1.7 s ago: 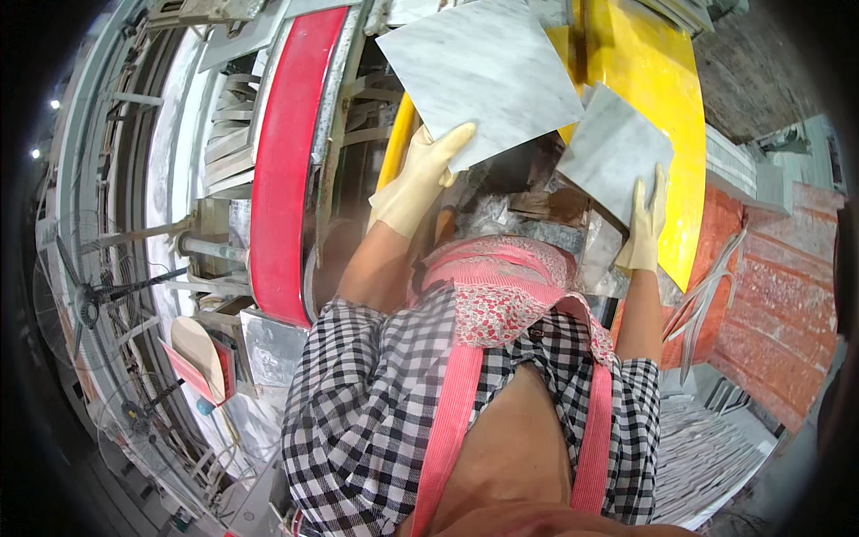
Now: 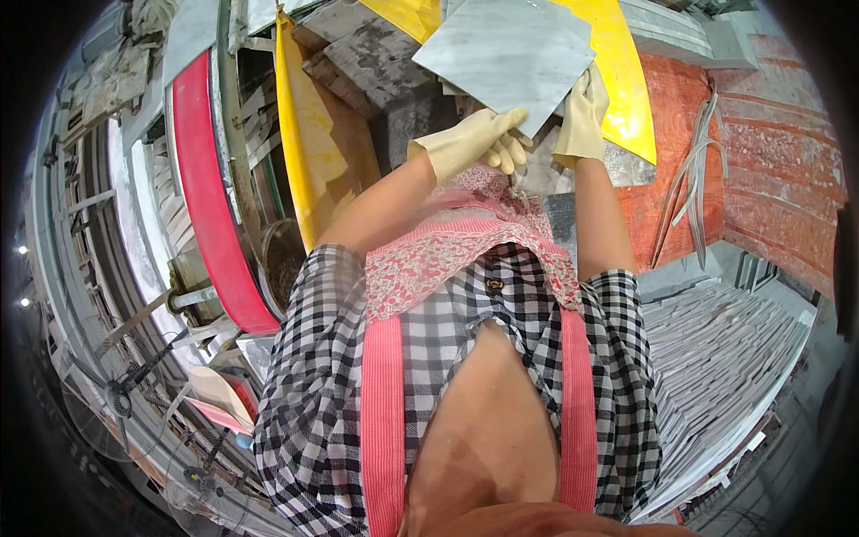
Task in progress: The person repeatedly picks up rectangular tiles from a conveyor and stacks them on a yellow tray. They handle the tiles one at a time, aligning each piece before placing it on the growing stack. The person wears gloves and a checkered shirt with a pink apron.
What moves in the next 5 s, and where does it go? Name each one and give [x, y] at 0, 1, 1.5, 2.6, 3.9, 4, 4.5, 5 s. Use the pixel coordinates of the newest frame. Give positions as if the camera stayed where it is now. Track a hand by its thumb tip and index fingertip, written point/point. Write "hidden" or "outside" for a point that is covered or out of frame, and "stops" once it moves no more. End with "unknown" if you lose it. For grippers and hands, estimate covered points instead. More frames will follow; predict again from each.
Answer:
grey marble tile: [506, 56] [523, 55] [519, 56] [526, 46] [538, 45] [543, 44] [561, 49] [561, 49]
grey marble tile: [192, 32] [192, 32] [192, 32] [192, 32] [192, 32] [192, 32] [192, 32] [184, 63]
left hand: [524, 112]/[524, 148] [456, 48]/[445, 60] [453, 40]/[451, 55] outside/[421, 25] [488, 40]/[468, 34] [497, 49]/[481, 55] [274, 53]/[279, 43] [222, 58]/[233, 53]
right hand: [582, 69]/[580, 54] [592, 72]/[590, 59] [593, 72]/[593, 59] [577, 67]/[592, 51] [596, 73]/[603, 53] [599, 77]/[607, 60] [616, 63]/[624, 43] [602, 56]/[617, 40]

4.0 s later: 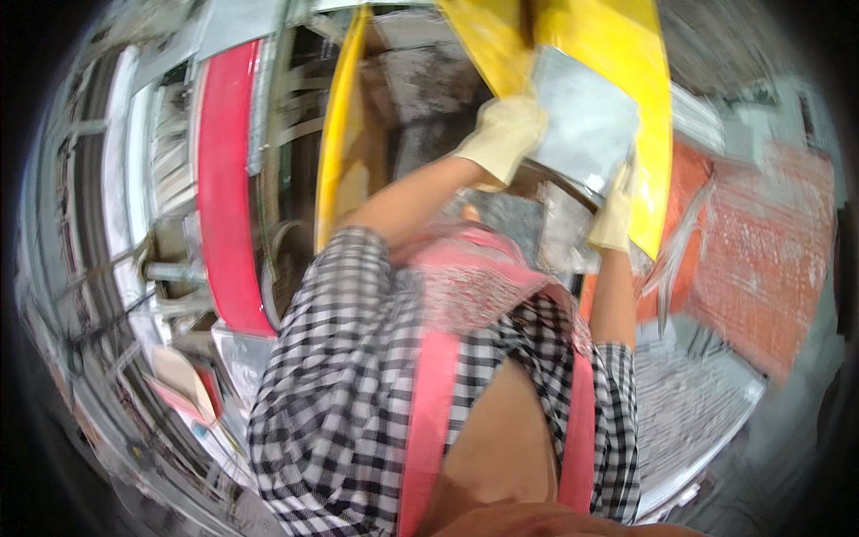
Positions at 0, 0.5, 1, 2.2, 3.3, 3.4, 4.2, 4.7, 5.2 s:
grey marble tile: [581, 118] [596, 127] [596, 127] [596, 127] hidden hidden hidden hidden hidden
grey marble tile: [239, 21] [239, 21] [249, 18] [480, 83] [604, 141] [602, 140] [606, 141] [606, 142] [634, 127]
small stack of grey marble tiles: [578, 125] [578, 125] [578, 125] [578, 125] [591, 141] [591, 139] [592, 139] [588, 140] [607, 138]
left hand: [544, 114]/[525, 113] [340, 48]/[345, 38] [273, 29]/[285, 28] [430, 91]/[433, 84] [557, 107]/[536, 82] [561, 112]/[542, 92] [584, 123]/[572, 124] [568, 122]/[560, 110] [591, 115]/[582, 105]
right hand: [623, 163]/[632, 147] [641, 155]/[653, 138] [632, 146]/[648, 133] [646, 154]/[647, 142] [617, 152]/[642, 144] [615, 151]/[644, 140] [619, 156]/[642, 142] [618, 156]/[638, 140] [652, 163]/[655, 157]

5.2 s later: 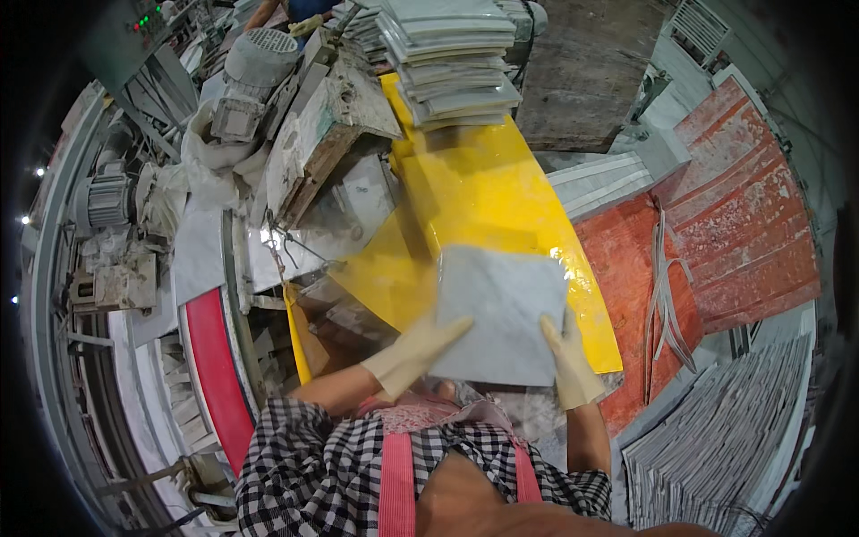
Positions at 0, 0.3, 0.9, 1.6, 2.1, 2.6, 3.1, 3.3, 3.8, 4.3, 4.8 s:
grey marble tile: [498, 315] [520, 166] outside hidden hidden hidden hidden hidden hidden hidden hidden
small stack of grey marble tiles: [498, 318] [519, 172] [439, 2] [439, 6] [439, 6] hidden hidden hidden hidden hidden hidden
left hand: [468, 317]/[467, 300] [475, 157]/[475, 173] outside outside [335, 117]/[340, 98] [241, 377]/[221, 368] [254, 384]/[237, 374] stops
right hand: [545, 314]/[555, 293] [584, 168]/[585, 158] outside outside [553, 323]/[559, 289] [515, 325]/[524, 294] [528, 321]/[536, 295] [531, 320]/[541, 294] [529, 329]/[538, 303] stops

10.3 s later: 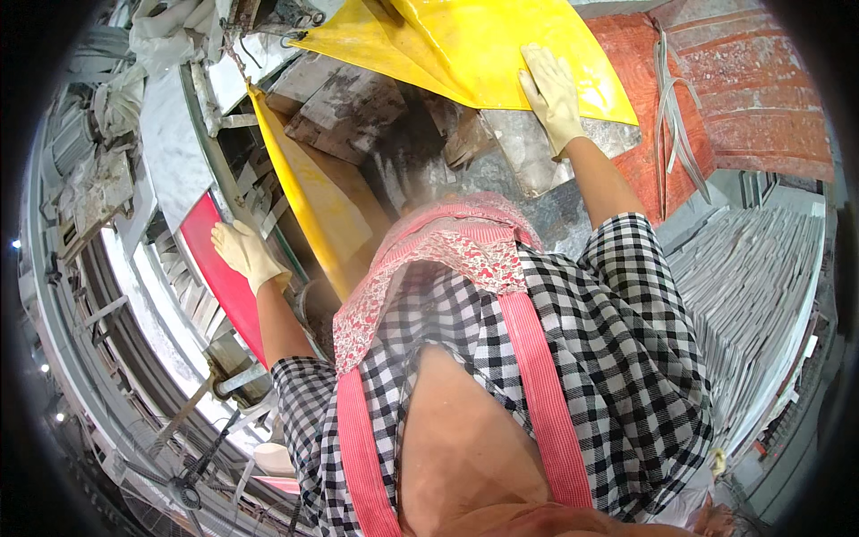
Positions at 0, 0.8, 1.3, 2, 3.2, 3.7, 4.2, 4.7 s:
left hand: [233, 220]/[217, 222] [233, 223]/[218, 225] [236, 221]/[229, 224] [216, 212]/[208, 217] [240, 206]/[222, 201] [234, 189]/[213, 183] unknown

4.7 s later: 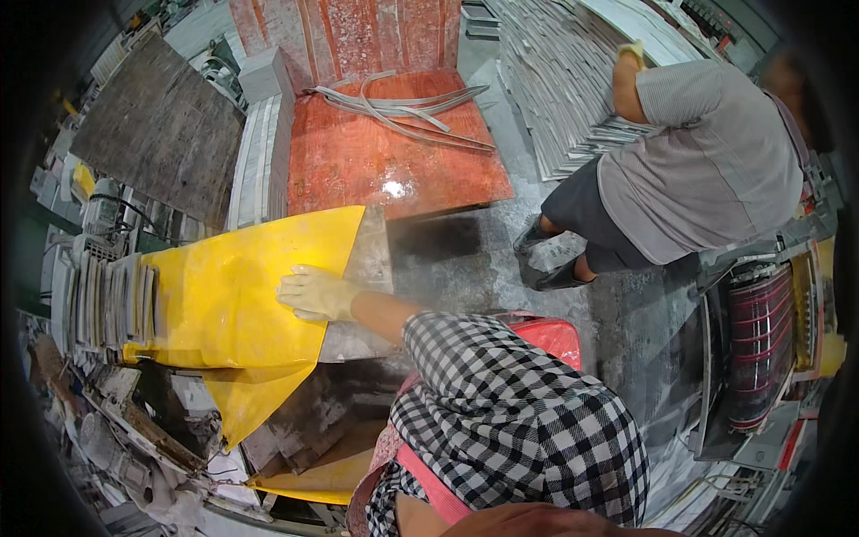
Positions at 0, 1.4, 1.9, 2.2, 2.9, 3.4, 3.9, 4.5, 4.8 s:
left hand: [295, 488]/[280, 500] [347, 534]/outside stops

